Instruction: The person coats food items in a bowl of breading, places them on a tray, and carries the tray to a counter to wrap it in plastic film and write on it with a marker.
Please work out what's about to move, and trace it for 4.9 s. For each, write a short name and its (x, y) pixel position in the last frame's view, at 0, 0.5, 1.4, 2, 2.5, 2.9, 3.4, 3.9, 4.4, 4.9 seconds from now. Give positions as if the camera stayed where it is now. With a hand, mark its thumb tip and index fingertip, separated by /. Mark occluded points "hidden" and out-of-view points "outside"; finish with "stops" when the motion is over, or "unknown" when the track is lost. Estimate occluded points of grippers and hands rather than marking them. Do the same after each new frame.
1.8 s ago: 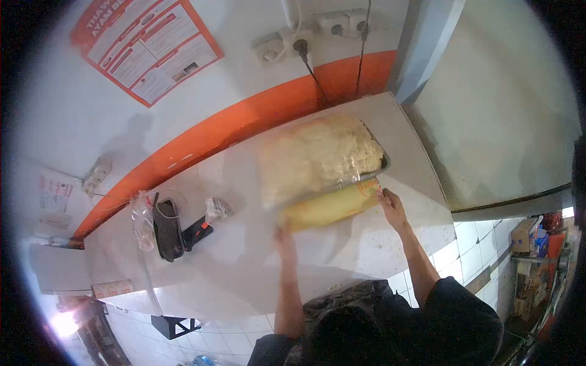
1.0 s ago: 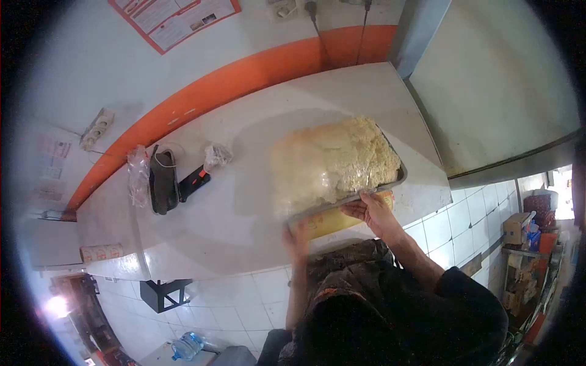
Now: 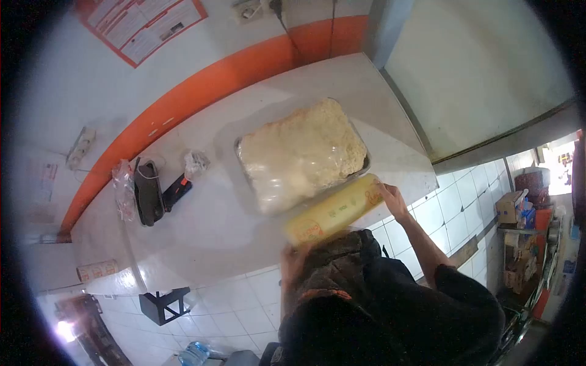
metal tray of breaded food: (302, 156) (302, 156) (302, 156) (302, 156) (313, 171) (334, 232) (323, 138) (297, 91) (315, 129) (315, 129)
yellow roll of plastic film: (333, 211) (329, 163) (301, 91) (303, 103) (303, 103) (303, 103) (303, 103) (303, 103) (303, 103) (345, 184)
left hand: (310, 243)/(305, 235) (250, 181)/(262, 167) (264, 92)/(267, 92) (234, 157)/(236, 163) (245, 187)/(254, 186) (233, 248)/(231, 236) (202, 123)/(211, 118) (238, 94)/(245, 96) (233, 137)/(241, 142) (300, 189)/(301, 194)
right hand: (378, 179)/(374, 187) (405, 116)/(392, 116) (339, 68)/(342, 58) (351, 116)/(352, 122) (367, 139)/(367, 148) (424, 182)/(419, 191) (412, 92)/(406, 89) (348, 73)/(347, 76) (384, 113)/(387, 117) (389, 156)/(387, 168)

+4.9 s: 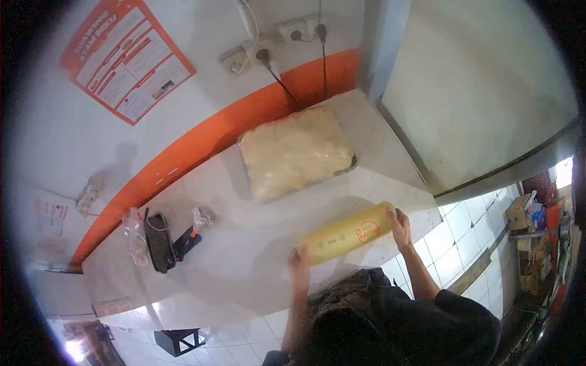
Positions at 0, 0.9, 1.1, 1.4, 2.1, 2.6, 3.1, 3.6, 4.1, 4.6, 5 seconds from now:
metal tray of breaded food: (297, 153) (297, 153) (297, 153) (297, 153) (297, 153) (314, 193) (313, 192) (310, 188) (308, 194) (306, 204) (307, 212)
yellow roll of plastic film: (347, 234) (349, 287) (340, 211) (333, 147) (321, 134) (324, 133) (325, 133) (344, 111) (391, 132) (410, 172) (413, 211)
left hand: (303, 243)/(305, 246) (284, 283)/(293, 283) (269, 208)/(275, 200) (287, 125)/(280, 122) (295, 123)/(276, 121) (310, 152)/(288, 143) (313, 151)/(299, 148) (318, 151)/(303, 150) (365, 157)/(355, 147) (372, 232)/(372, 219) (383, 256)/(381, 242)
right hand: (389, 204)/(388, 215) (412, 251)/(400, 257) (409, 190)/(397, 191) (391, 130)/(381, 130) (333, 125)/(329, 101) (313, 130)/(296, 114) (311, 128)/(306, 107) (328, 109)/(340, 89) (376, 112)/(393, 103) (398, 153)/(413, 139) (414, 190)/(418, 187)

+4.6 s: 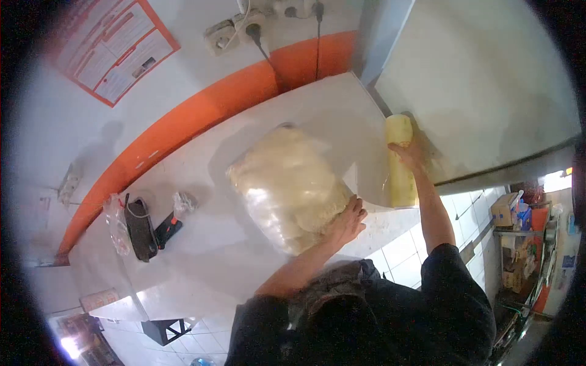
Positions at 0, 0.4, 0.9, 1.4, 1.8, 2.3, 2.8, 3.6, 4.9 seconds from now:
yellow roll of plastic film: (401, 161) (403, 203) (369, 263) (357, 274) (355, 279) (350, 278) (322, 283) (314, 277) (310, 278)
left hand: (360, 222)/(360, 208) (371, 248)/(369, 233) (343, 270)/(339, 261) (352, 284)/(345, 270) (354, 289)/(349, 271) (348, 297)/(342, 276) (312, 296)/(294, 279) (330, 283)/(327, 270) (322, 265)/(321, 255)
right hand: (391, 142)/(407, 128) (405, 181)/(409, 177) (382, 247)/(387, 237) (375, 262)/(395, 244) (379, 274)/(376, 256) (382, 259)/(385, 254) (373, 254)/(363, 254) (347, 263)/(348, 261) (338, 271)/(331, 262)

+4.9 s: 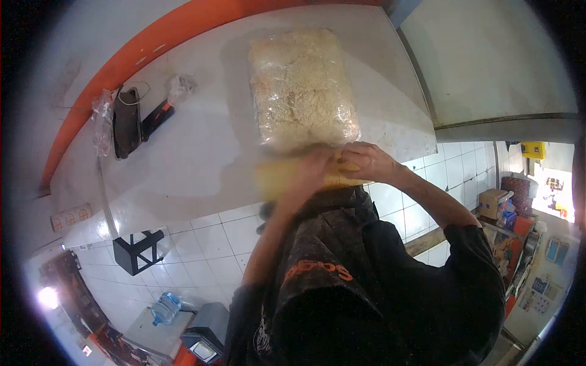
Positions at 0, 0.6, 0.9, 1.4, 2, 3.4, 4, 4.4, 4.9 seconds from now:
left hand: (327, 163)/(328, 151) (328, 158)/(327, 149) (330, 156)/(328, 149) (330, 157)/(329, 150) (328, 157)/(328, 149) (329, 160)/(329, 149) (330, 159)/(328, 150) (327, 159)/(328, 149) (319, 148)/(315, 137)
right hand: (345, 170)/(340, 157) (348, 169)/(342, 159) (364, 179)/(357, 169) (360, 176)/(357, 164) (358, 165)/(356, 159) (342, 169)/(343, 161) (342, 168)/(343, 158) (342, 172)/(340, 164) (344, 165)/(342, 158)

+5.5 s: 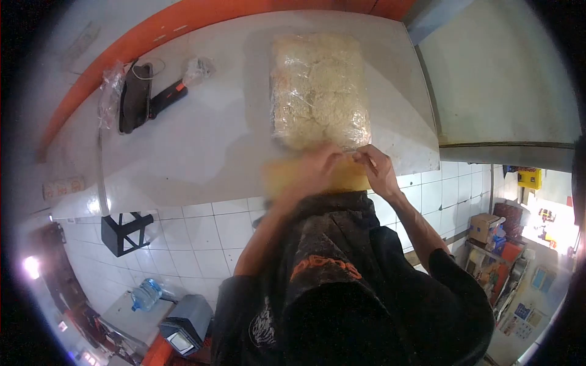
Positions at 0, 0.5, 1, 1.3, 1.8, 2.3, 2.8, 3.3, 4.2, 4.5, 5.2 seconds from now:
metal tray of breaded food: (320, 92) (320, 92) (320, 92) (320, 92) (320, 92) (320, 92) (320, 92) (316, 85) (324, 66) (324, 71) (326, 75)
left hand: (341, 161)/(337, 154) (311, 185)/(303, 183) (289, 182)/(285, 180) (282, 178)/(277, 181) (294, 170)/(279, 174) outside outside (278, 42)/(281, 37) (304, 33)/(307, 29) (296, 31)/(293, 28) (327, 134)/(312, 101)
right hand: (358, 155)/(357, 151) (386, 160)/(384, 157) (377, 155)/(376, 149) (371, 152)/(370, 146) (412, 143)/(412, 136) unknown

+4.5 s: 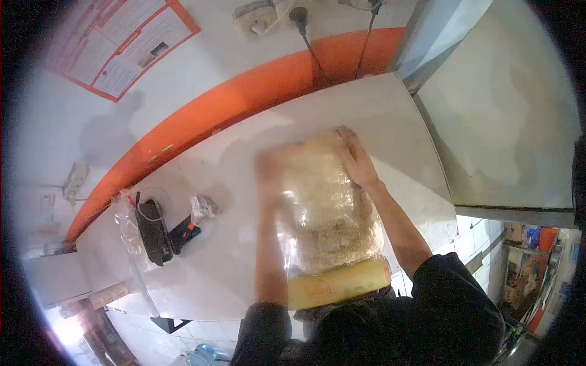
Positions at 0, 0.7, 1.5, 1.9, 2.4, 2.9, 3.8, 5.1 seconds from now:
metal tray of breaded food: (322, 205) (326, 217) (321, 216) (324, 205) (313, 182) (300, 327) (244, 320) (269, 266)
left hand: (280, 161)/(277, 149) (338, 268)/(317, 248) (309, 282)/(282, 265) (279, 223)/(278, 217) (262, 193)/(251, 187) (167, 344)/(164, 306) (199, 316)/(201, 306) (231, 265)/(239, 262)
right hand: (340, 143)/(343, 128) (349, 259)/(342, 240) (370, 232)/(383, 210) (368, 187)/(366, 185) (351, 147)/(354, 137) (445, 307)/(400, 216) (268, 328)/(284, 299) (332, 241)/(342, 234)

